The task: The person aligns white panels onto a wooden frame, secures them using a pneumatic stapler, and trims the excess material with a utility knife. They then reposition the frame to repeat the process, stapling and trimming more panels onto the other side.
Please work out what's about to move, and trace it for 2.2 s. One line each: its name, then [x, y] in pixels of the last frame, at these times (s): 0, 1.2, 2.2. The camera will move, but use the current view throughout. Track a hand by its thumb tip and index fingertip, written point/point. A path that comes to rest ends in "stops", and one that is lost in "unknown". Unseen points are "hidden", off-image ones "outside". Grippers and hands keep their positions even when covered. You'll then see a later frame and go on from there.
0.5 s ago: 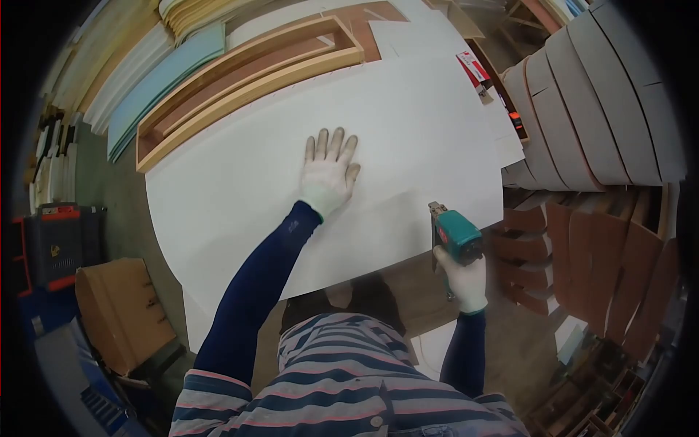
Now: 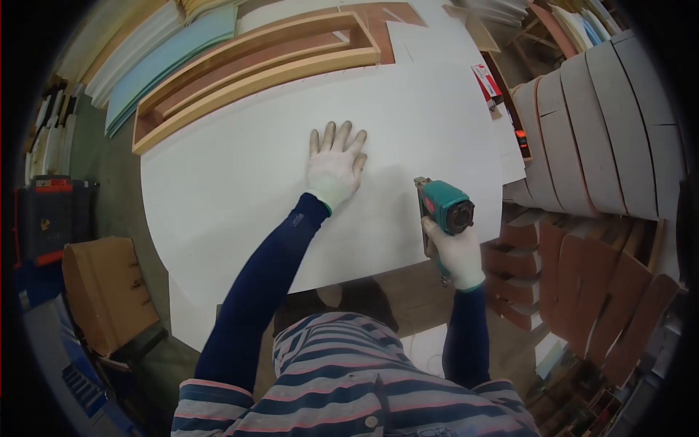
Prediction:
teal pneumatic stapler: [442, 208] [421, 129] [384, 139]
left hand: [362, 161]/[363, 136] [360, 156]/[363, 133] [314, 181]/[306, 152]
right hand: [424, 222]/[427, 225] [410, 147]/[420, 153] [371, 160]/[387, 163]

